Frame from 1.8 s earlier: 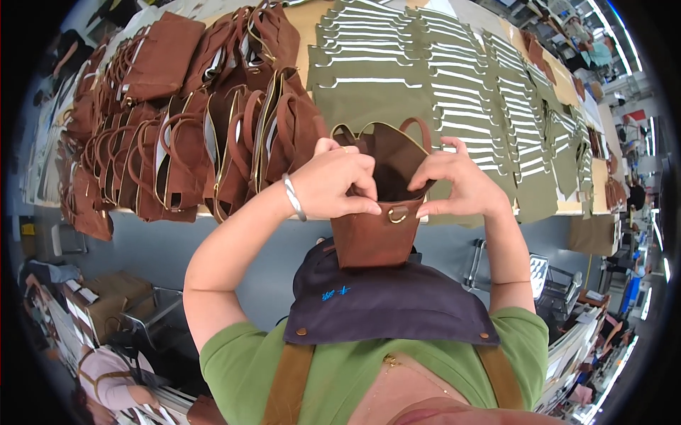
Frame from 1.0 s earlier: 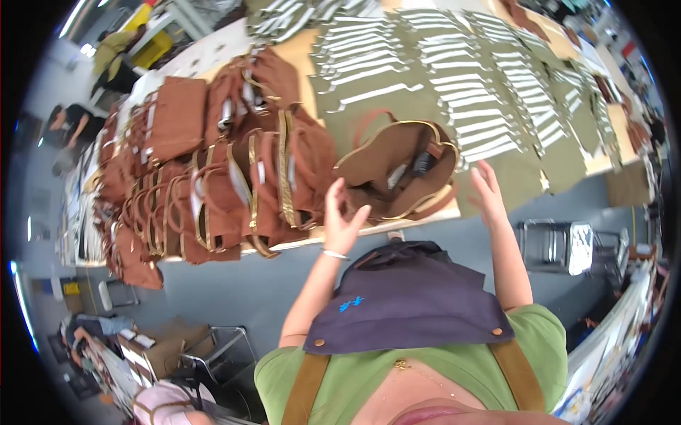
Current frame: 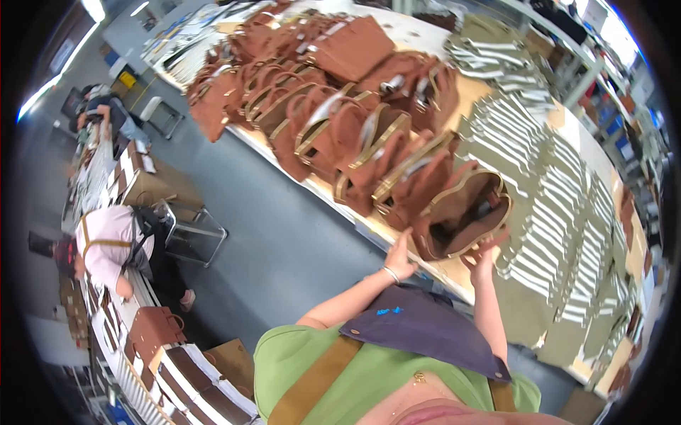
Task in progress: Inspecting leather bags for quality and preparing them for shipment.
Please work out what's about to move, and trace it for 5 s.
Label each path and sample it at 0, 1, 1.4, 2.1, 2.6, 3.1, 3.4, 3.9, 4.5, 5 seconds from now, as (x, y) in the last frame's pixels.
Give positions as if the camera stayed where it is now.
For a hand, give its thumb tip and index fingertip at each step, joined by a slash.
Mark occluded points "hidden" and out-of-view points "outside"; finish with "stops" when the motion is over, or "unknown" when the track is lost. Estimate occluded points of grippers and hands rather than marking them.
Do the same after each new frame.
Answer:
bunch of brown leather handbags: (210, 83) (210, 83) (210, 83) (210, 83) (210, 83) (209, 82) (217, 82) (205, 76) (182, 37) outside
brown leather handbag with white lining: (211, 112) (211, 112) (211, 112) (211, 112) (211, 112) (220, 100) (222, 102) (207, 86) (197, 42) (202, 75)
left hand: (416, 262)/(408, 227) (431, 261)/(411, 219) (350, 268)/(345, 256) (266, 315)/(265, 315) (195, 238)/(196, 235) (202, 90)/(205, 82) (207, 91)/(215, 87) (190, 92)/(198, 87) (165, 27)/(174, 18) outside
right hand: (489, 239)/(485, 231) (473, 242)/(461, 240) (451, 258)/(441, 264) (285, 228)/(286, 227) (197, 143)/(196, 140) (210, 98)/(219, 94) (216, 96)/(222, 99) (199, 87)/(205, 86) (166, 53)/(181, 41) (140, 80)/(147, 76)

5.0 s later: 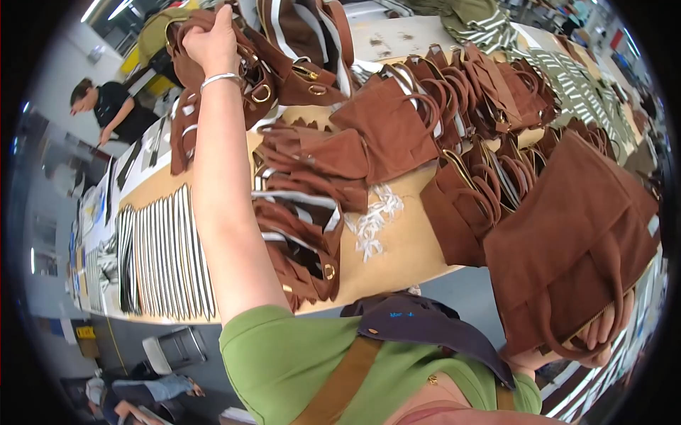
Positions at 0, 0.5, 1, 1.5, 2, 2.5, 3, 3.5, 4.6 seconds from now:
bunch of brown leather handbags: (271, 58) (306, 97) (301, 122) stops
brown leather handbag with white lining: (567, 244) (548, 256) (452, 227) (412, 244) (411, 254) (416, 245) (411, 241) (407, 252) (407, 273)
left hand: (230, 8)/(226, 15) (299, 54)/(291, 60) (325, 97)/(328, 83) (375, 276)/(390, 268) (378, 285)/(386, 275) (399, 276)/(396, 275) (410, 275)/(413, 254) (397, 266)/(394, 258) (402, 284)/(406, 272)
right hand: (601, 350)/(620, 315) (582, 359)/(603, 324) (528, 233)/(514, 204) (450, 214)/(440, 212) (444, 250)/(439, 238) (428, 244)/(422, 241) (427, 251)/(425, 240) (422, 271)/(404, 251) (425, 227)/(421, 221)

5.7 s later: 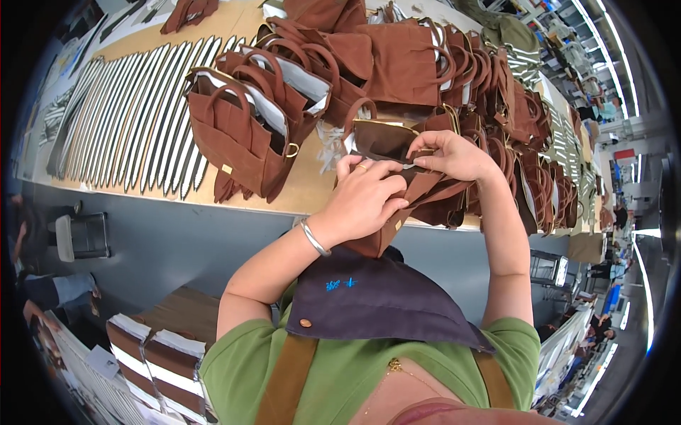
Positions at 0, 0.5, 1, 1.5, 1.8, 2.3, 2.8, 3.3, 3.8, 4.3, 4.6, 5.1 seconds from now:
right hand: (415, 163)/(408, 160) (423, 183)/(416, 180) (425, 189)/(414, 187) (423, 190)/(413, 189) (421, 186)/(413, 186) (423, 187)/(413, 187) (421, 189)/(411, 190) (416, 199)/(410, 191) (418, 202)/(412, 194) (419, 205)/(415, 197) (416, 204)/(413, 197) (424, 179)/(419, 182)

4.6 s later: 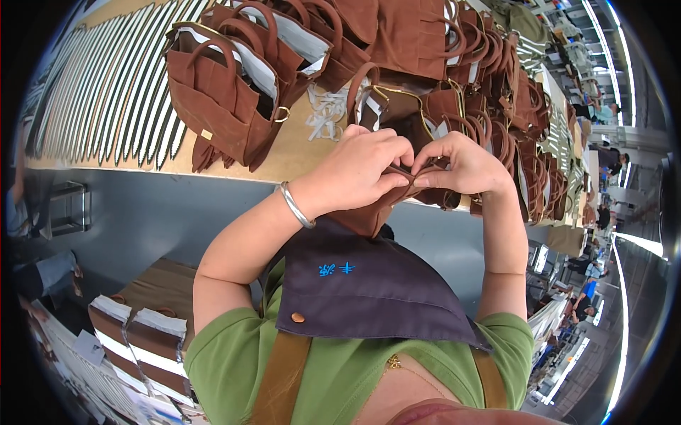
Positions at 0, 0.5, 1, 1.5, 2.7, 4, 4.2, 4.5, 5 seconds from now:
brown leather handbag with white lining: (387, 166) (388, 165) (388, 160) (392, 156) (394, 153) (386, 154) (384, 156) (383, 156) (385, 167)
left hand: (405, 182)/(400, 169) (409, 183)/(403, 175) (406, 177)/(397, 173) (410, 165)/(405, 150) (410, 153)/(401, 154) (412, 165)/(402, 160) (411, 162)/(397, 159) (365, 130)/(381, 125) (343, 141)/(355, 140)
right hand: (419, 184)/(415, 176) (430, 158)/(423, 160) (424, 153)/(419, 157) (421, 146)/(414, 140) (426, 151)/(420, 143) (424, 150)/(425, 146) (418, 149)/(418, 145) (412, 155)/(415, 144) (433, 163)/(432, 156)

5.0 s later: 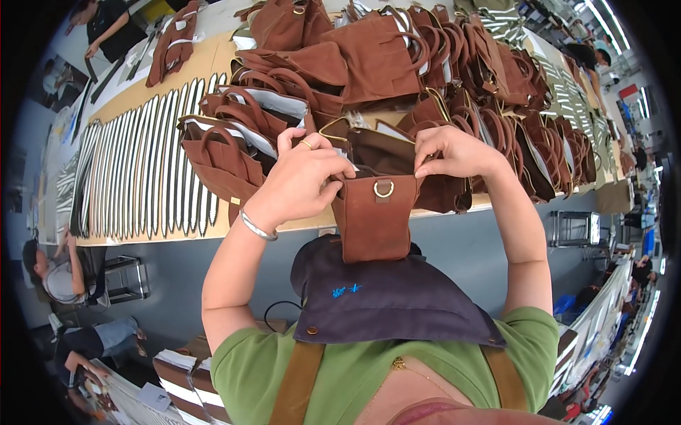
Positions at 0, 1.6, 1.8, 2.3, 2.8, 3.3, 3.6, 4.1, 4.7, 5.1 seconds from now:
brown leather handbag with white lining: (378, 193) (397, 195) (398, 196) (401, 196) stops
left hand: (334, 182)/(343, 179) (364, 184)/(369, 171) (367, 179)/(368, 170) (374, 185)/(372, 175) (374, 190)/(370, 177) (374, 192)/(368, 177) (374, 191)/(368, 177) (374, 192)/(367, 178) (382, 182)/(378, 173) (389, 178)/(385, 172)
right hand: (423, 175)/(421, 168) (394, 182)/(389, 176) (393, 182)/(389, 177) (402, 184)/(393, 178) (404, 191)/(394, 188) (403, 196)/(392, 191) (403, 196)/(393, 191) (402, 199)/(394, 194) (397, 203)/(400, 199) (406, 184)/(401, 176)

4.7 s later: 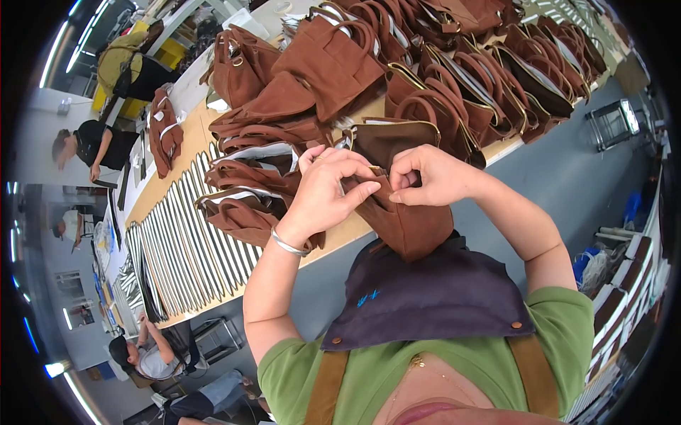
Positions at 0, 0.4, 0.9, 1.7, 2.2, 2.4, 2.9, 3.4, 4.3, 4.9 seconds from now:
left hand: (373, 189)/(366, 183) (379, 182)/(374, 178) (383, 179)/(376, 177) (383, 177)/(374, 176) (383, 179)/(373, 179) (381, 179)/(369, 177) (380, 182)/(371, 181) (373, 183)/(372, 169) (375, 183)/(371, 180) (377, 188)/(373, 182)
right hand: (398, 202)/(400, 196) (399, 180)/(393, 173) (402, 175)/(397, 172) (402, 176)/(396, 171) (402, 181)/(398, 176) (400, 181)/(396, 177) (396, 183)/(394, 180) (393, 191)/(394, 180) (384, 202)/(390, 192) (385, 206)/(390, 200)

